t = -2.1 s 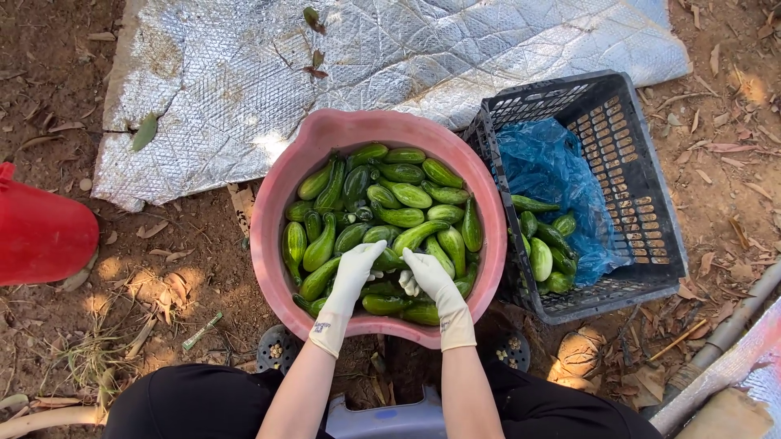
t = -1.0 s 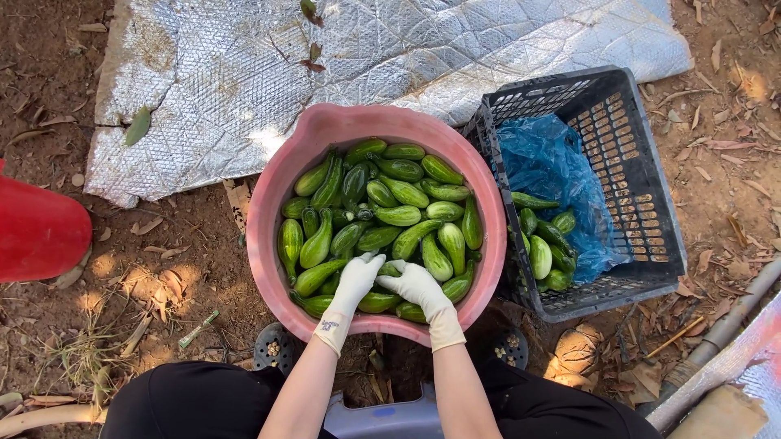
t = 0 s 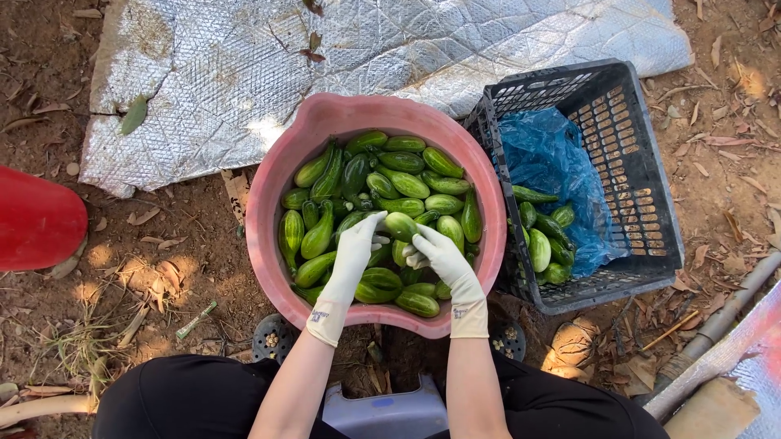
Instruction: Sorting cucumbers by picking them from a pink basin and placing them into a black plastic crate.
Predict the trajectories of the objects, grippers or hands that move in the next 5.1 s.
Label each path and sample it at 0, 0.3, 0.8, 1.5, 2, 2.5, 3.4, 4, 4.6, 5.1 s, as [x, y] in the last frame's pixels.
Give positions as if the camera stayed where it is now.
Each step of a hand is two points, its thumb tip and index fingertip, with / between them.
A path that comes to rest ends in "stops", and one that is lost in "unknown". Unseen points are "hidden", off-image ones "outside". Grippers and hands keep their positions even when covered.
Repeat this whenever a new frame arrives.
short light green cucumber: [400, 227] [524, 197] [555, 232] [560, 239] stops
green striped cucumber: [381, 278] [381, 278] [384, 282] [381, 268] [385, 262] stops
left hand: [379, 215]/[385, 214] [397, 247]/[396, 261] [390, 300]/[367, 289] [391, 251]/[394, 259] [391, 250]/[386, 243] [388, 254]/[383, 250] [384, 248]/[377, 249] [390, 262]/[388, 246] [393, 241]/[384, 242] [392, 246]/[388, 248]
right hand: [414, 237]/[408, 225] [528, 209]/[537, 198] [561, 245]/[571, 235] [434, 232]/[426, 220] [388, 251]/[390, 257] [389, 271]/[386, 264] [396, 265]/[392, 254] [392, 273]/[391, 258] [402, 254]/[395, 246] [391, 252]/[389, 253]

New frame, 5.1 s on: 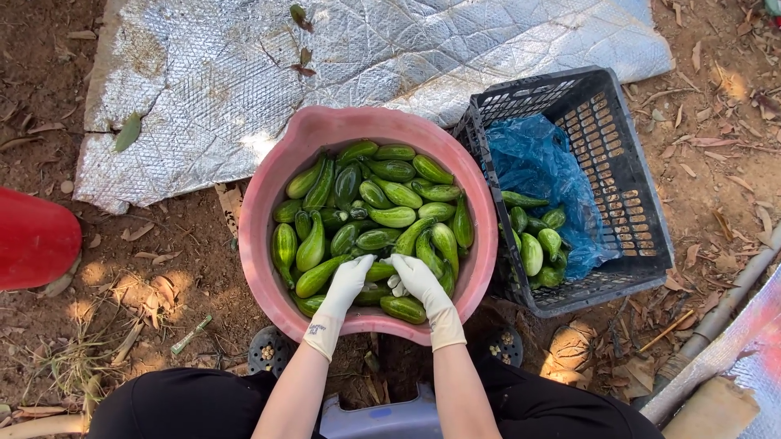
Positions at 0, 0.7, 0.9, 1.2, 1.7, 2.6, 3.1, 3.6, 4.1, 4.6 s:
left hand: [385, 255]/[381, 257] [385, 275]/[378, 258] [384, 266]/[380, 256] [382, 248]/[379, 247] [373, 262]/[372, 261] [372, 254]/[370, 253] [378, 255]/[376, 251] [387, 260]/[382, 250] [382, 248]/[379, 258] [378, 249]/[375, 246]

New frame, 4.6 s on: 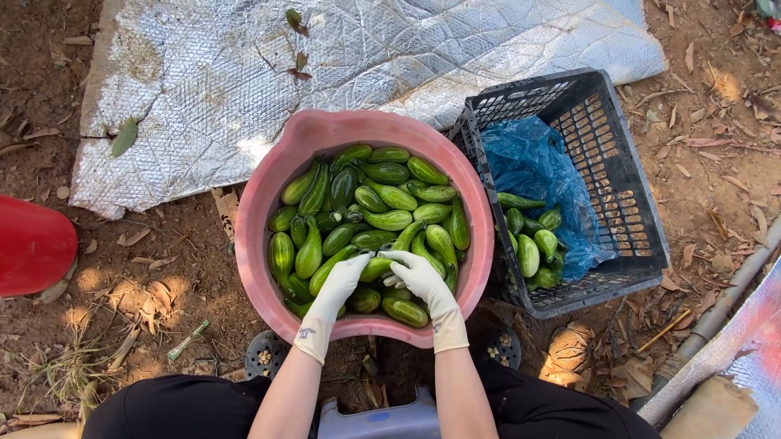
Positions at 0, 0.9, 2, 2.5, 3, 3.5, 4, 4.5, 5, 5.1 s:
green striped cucumber: [376, 268] [381, 264] [376, 267] [388, 253] [543, 235] [544, 249] stops
left hand: [375, 251]/[372, 249] [376, 267]/[375, 247] [369, 264]/[375, 244] [370, 261]/[374, 255] [384, 260]/[379, 250] [389, 275]/[384, 266] [364, 240]/[374, 251] [352, 247]/[338, 237] [369, 250]/[360, 247] [374, 251]/[362, 248]
right hand: [393, 262]/[383, 252] [382, 270]/[381, 256] [378, 276]/[372, 259] [403, 257]/[394, 238] [557, 248]/[565, 235] [495, 233]/[509, 216] [383, 269]/[378, 264] [391, 263]/[396, 252] [380, 268]/[388, 255] [382, 264]/[389, 251]

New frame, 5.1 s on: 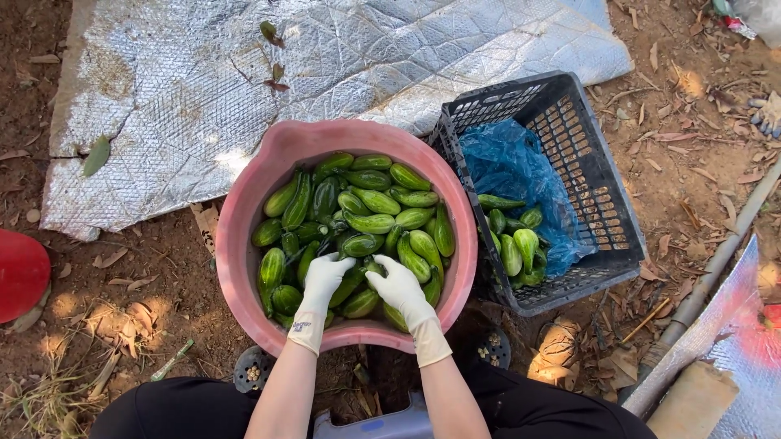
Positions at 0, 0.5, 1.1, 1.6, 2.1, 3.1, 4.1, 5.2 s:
dark green cucumber: [347, 284] [350, 275] [362, 287] stops
left hand: [359, 259]/[347, 256] [351, 259]/[356, 249] [364, 281]/[356, 277] [370, 286]/[369, 266] [362, 276]/[369, 270] [366, 277]/[359, 273] [366, 290]/[361, 265] [361, 272]/[359, 270]
right hand: [368, 272]/[374, 258] [364, 257]/[370, 232] [373, 284]/[374, 287] [374, 278]/[377, 277] [372, 293]/[369, 280] [372, 292]/[367, 278] [375, 283]/[369, 269] [372, 281]/[371, 269]

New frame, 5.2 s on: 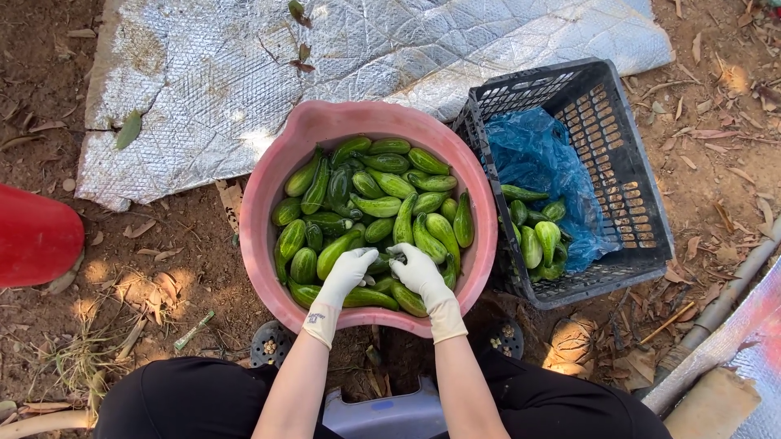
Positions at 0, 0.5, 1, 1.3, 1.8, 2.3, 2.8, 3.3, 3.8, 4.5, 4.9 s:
left hand: [379, 252]/[376, 251] [382, 253]/[375, 253] [385, 244]/[378, 252] [399, 279]/[391, 259] [399, 285]/[394, 261] [394, 296]/[388, 267] [388, 259]/[375, 253] [382, 266]/[380, 246] [380, 263]/[384, 240] [380, 258]/[380, 244] [376, 244]/[376, 237]
right hand: [389, 262]/[388, 250] [384, 250]/[394, 250] [375, 253]/[393, 253] [382, 257]/[390, 256] [391, 256]/[393, 258] [383, 262]/[391, 262] [407, 242]/[395, 241] [394, 262]/[393, 254] stops

